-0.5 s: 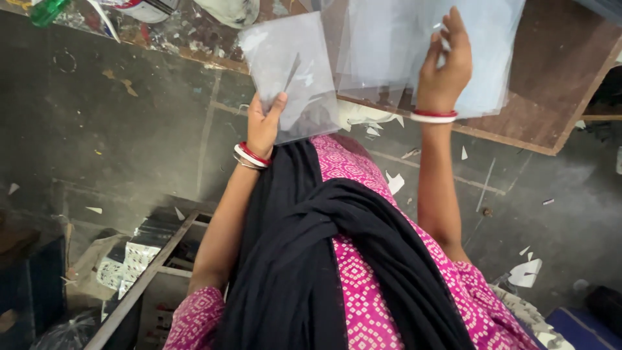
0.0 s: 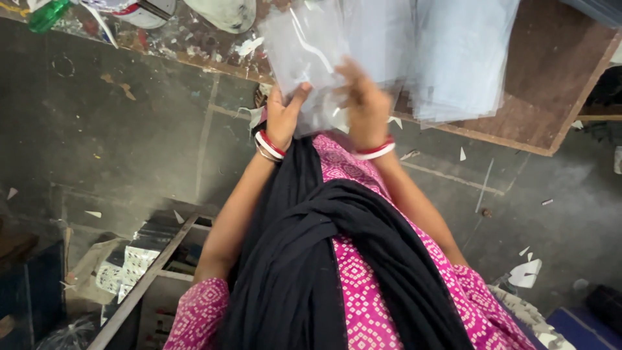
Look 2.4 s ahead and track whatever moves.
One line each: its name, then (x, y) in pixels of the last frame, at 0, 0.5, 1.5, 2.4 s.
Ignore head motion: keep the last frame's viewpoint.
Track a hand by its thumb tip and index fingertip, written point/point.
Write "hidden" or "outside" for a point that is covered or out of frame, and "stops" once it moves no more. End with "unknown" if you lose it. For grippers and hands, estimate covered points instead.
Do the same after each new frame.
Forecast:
clear plastic sheets: (307, 66) (305, 69) (303, 67) (382, 37)
left hand: (306, 86)/(302, 72) (300, 89)/(294, 72) (285, 81)/(295, 73) (326, 72)/(310, 47)
right hand: (356, 82)/(355, 55) (340, 88)/(356, 59) (352, 85)/(344, 63) (415, 40)/(437, 14)

